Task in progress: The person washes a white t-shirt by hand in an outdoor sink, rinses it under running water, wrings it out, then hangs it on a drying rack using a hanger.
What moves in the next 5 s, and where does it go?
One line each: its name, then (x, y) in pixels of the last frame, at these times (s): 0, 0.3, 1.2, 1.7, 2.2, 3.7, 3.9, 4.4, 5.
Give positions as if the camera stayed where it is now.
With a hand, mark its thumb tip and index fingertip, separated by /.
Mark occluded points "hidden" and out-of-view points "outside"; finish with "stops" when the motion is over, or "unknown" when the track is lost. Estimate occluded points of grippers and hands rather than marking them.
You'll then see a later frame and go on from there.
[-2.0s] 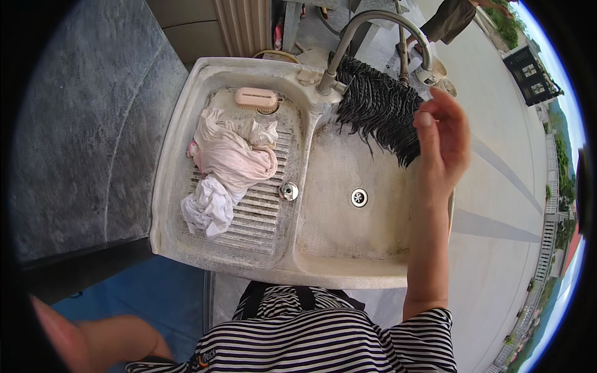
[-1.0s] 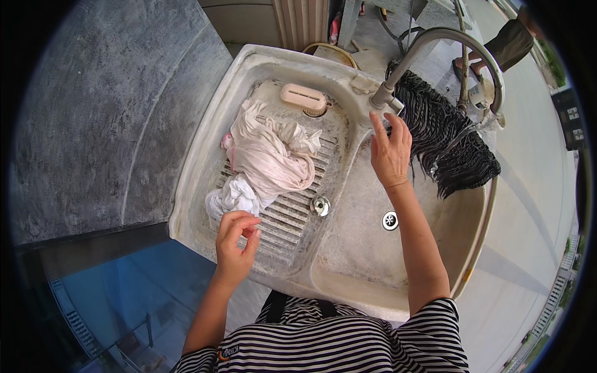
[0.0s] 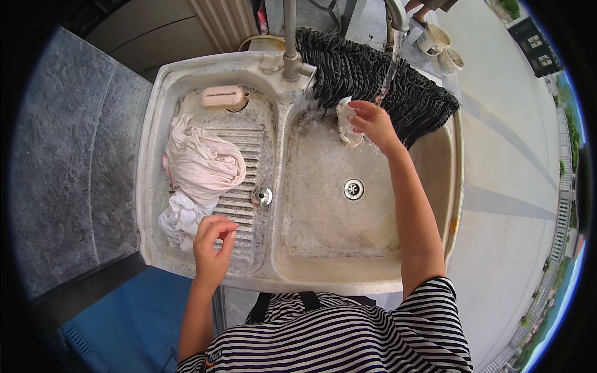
small white cloth: (349, 123) (342, 128) (342, 128) (342, 128) (334, 127) (369, 130) (367, 126) (365, 117) (375, 136)
metal drain stopper: (262, 196) (262, 196) (354, 185) stops
left hand: (233, 232)/(234, 227) (244, 223)/(244, 219) (259, 212)/(259, 209) (249, 218)/(250, 215) (229, 234)/(229, 230) (345, 112)/(350, 119) (325, 119)/(315, 127) (352, 111)/(365, 116) (359, 116)/(360, 120)
right hand: (350, 119)/(350, 109) (289, 181)/(286, 161) (356, 184)/(356, 175) (355, 185)/(353, 184) (351, 141)/(358, 127) (390, 104)/(391, 111) (385, 132)/(390, 131) (361, 114)/(366, 114) (389, 117)/(393, 120)

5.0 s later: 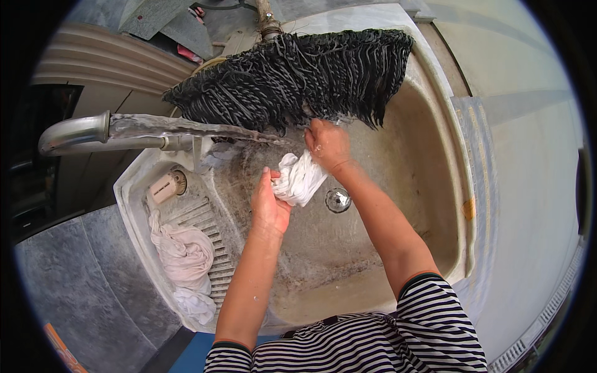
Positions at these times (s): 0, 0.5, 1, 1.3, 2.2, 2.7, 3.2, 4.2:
small white cloth: (298, 178) (264, 190) (326, 168) (277, 191) (268, 227) (319, 188) (307, 225) (325, 192)
left hand: (266, 168)/(276, 162) (242, 175)/(263, 172) (257, 191)/(265, 195) (250, 193)/(270, 189) (255, 200)/(277, 198) (265, 210)/(271, 208) (284, 208)/(297, 203) (267, 205)/(276, 206)
right hand: (311, 132)/(319, 131) (251, 241)/(252, 232) (378, 148)/(387, 146) (268, 239)/(273, 228) (244, 274)/(247, 264) (354, 161)/(361, 154) (293, 180)/(304, 181) (366, 150)/(373, 145)

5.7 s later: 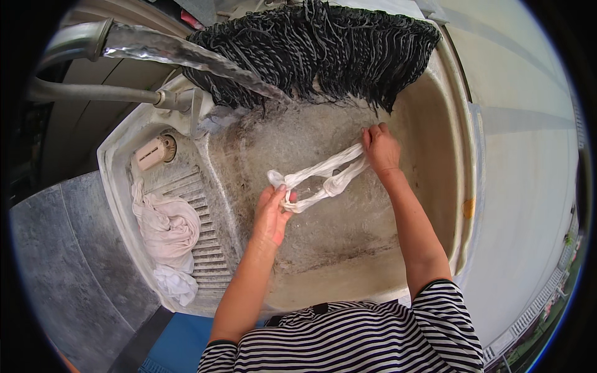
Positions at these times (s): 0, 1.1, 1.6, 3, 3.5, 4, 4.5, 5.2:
small white cloth: (319, 179) (273, 212) (316, 170) (307, 197) (284, 216) (316, 177) (268, 219) (277, 199)
left hand: (277, 189)/(282, 187) (259, 188)/(279, 187) (281, 201)/(275, 195) (279, 195)/(281, 197) (267, 197)/(282, 198) (260, 192)/(259, 189) (267, 201)/(281, 195) (271, 201)/(284, 193)
right hand: (358, 135)/(364, 137) (246, 257)/(252, 245) (361, 143)/(370, 141) (354, 180)/(351, 171) (267, 247)/(270, 237) (371, 158)/(383, 148) (273, 211)/(284, 209) (278, 212)/(283, 207)

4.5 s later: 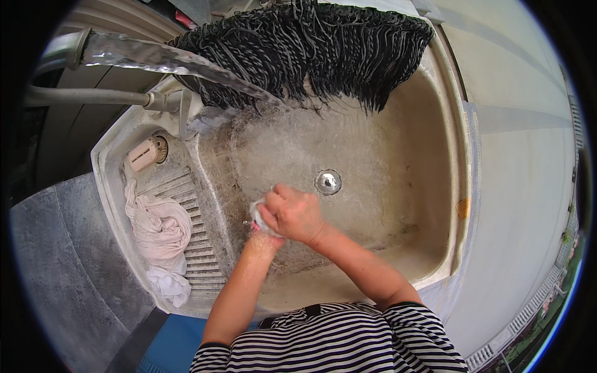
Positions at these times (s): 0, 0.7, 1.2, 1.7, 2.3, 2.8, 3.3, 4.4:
small white cloth: (263, 216) (274, 196) (316, 172) (317, 175) (309, 173) (309, 176) (315, 160) (270, 202)
left hand: (263, 198)/(277, 192) (268, 197)/(280, 191) (266, 209)/(258, 201) (279, 199)/(281, 190) (283, 196)/(285, 191) (275, 191)/(271, 187) (267, 169)/(258, 160) (257, 170)/(279, 172)
right hand: (269, 208)/(280, 206) (274, 209)/(279, 204) (376, 181)/(382, 178) (349, 161)/(350, 154) (342, 177)/(339, 175) (329, 185)/(322, 173) (350, 165)/(362, 147) (249, 256)/(252, 243)

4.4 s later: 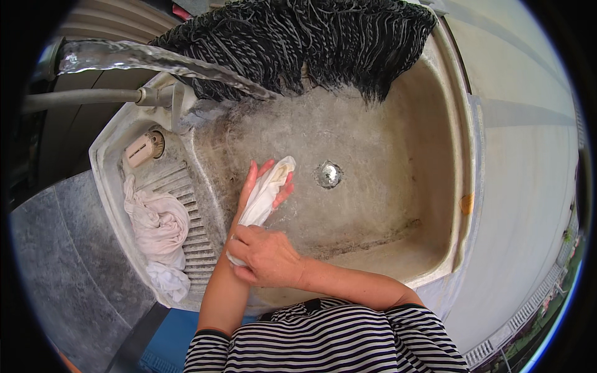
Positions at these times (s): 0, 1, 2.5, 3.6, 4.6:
small white cloth: (265, 197) (305, 198) (276, 240) (229, 367) outside
left hand: (251, 164)/(275, 165) (283, 180)/(292, 180) (253, 209)/(296, 203) (221, 371)/(234, 370) outside
right hand: (244, 253)/(246, 240) (307, 157)/(320, 156) (282, 281)/(280, 281) (227, 368)/(224, 352) outside/(235, 367)

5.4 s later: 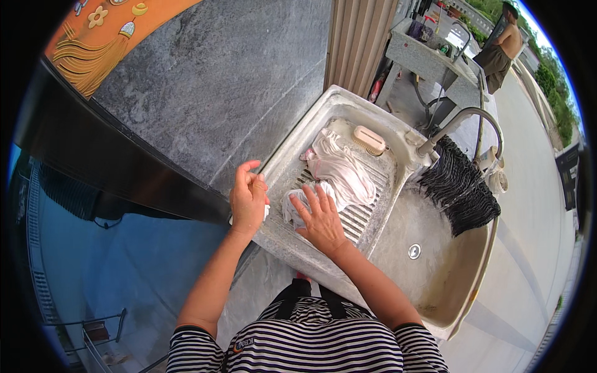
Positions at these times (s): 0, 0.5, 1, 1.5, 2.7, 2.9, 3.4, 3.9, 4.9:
small white cloth: (261, 212) (274, 208) (288, 199) (303, 194) stops
white t-shirt with printed logo: (300, 205) (354, 219) (359, 241) (370, 237) (407, 250) (408, 256) (409, 257) (415, 238) (401, 246)
left hand: (264, 177)/(263, 167) (309, 199)/(308, 195) (324, 197)/(321, 192) (387, 206)/(390, 197) (421, 235)/(420, 224) (416, 225)/(410, 220) (431, 222)/(431, 228) (418, 209)/(413, 217) (415, 220)/(418, 223)
right hand: (304, 226)/(299, 199) (435, 233)/(438, 233) (451, 280)/(454, 276) (426, 265)/(423, 263) (436, 244)/(436, 246) (451, 240)/(451, 241) (432, 218)/(434, 222) (436, 226)/(438, 224) (423, 232)/(426, 227)

